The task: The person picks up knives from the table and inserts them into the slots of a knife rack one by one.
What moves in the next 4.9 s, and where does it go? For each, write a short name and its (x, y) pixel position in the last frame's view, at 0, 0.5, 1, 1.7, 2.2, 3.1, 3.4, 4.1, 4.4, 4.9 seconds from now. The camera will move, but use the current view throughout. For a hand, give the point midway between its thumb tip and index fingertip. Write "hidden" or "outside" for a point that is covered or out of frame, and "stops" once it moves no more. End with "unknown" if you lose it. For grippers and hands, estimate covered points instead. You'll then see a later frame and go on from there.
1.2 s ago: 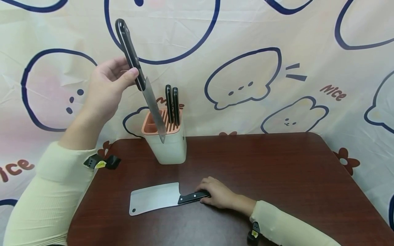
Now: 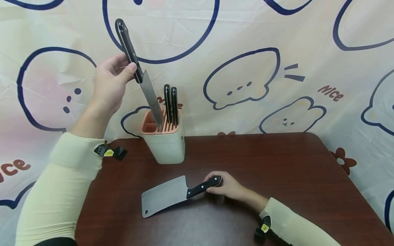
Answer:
black-handled pointed chef's knife: (139, 77) (141, 80) (147, 85) (152, 95) (156, 103) (162, 111) (161, 110) (161, 107) stops
black-handled cleaver: (181, 191) (192, 183) (215, 168) (235, 155) (245, 150) (250, 140) (248, 137) (240, 130) (235, 128) (223, 130)
left hand: (132, 58) (135, 62) (143, 70) (149, 82) (153, 93) (158, 109) (157, 106) (151, 96) (166, 99) (192, 111)
right hand: (201, 187) (209, 170) (229, 154) (248, 138) (256, 131) (255, 118) (252, 114) (240, 108) (234, 105) (220, 108)

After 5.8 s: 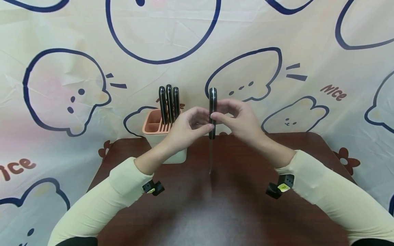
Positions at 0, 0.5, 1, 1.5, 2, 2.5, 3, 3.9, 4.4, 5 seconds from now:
black-handled cleaver: (212, 133) (201, 134) (179, 134) (160, 125) (144, 111) (135, 99) (128, 84) (136, 77) (145, 82) (151, 95)
left hand: (208, 120) (197, 120) (172, 118) (152, 107) (135, 93) (124, 80) (117, 63) (127, 58) (137, 65) (144, 80)
right hand: (207, 111) (209, 109) (203, 115) (190, 121) (180, 123) (175, 122) stops

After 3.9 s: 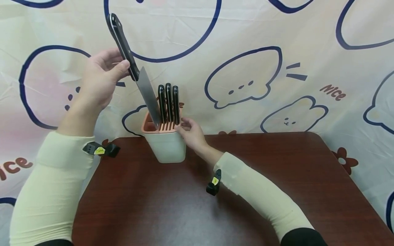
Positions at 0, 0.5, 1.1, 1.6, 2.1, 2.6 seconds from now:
black-handled cleaver: (135, 76) (144, 81) (150, 94) (155, 104) (157, 110) (157, 113)
left hand: (126, 56) (137, 64) (143, 79) (148, 92) (151, 106) (151, 112)

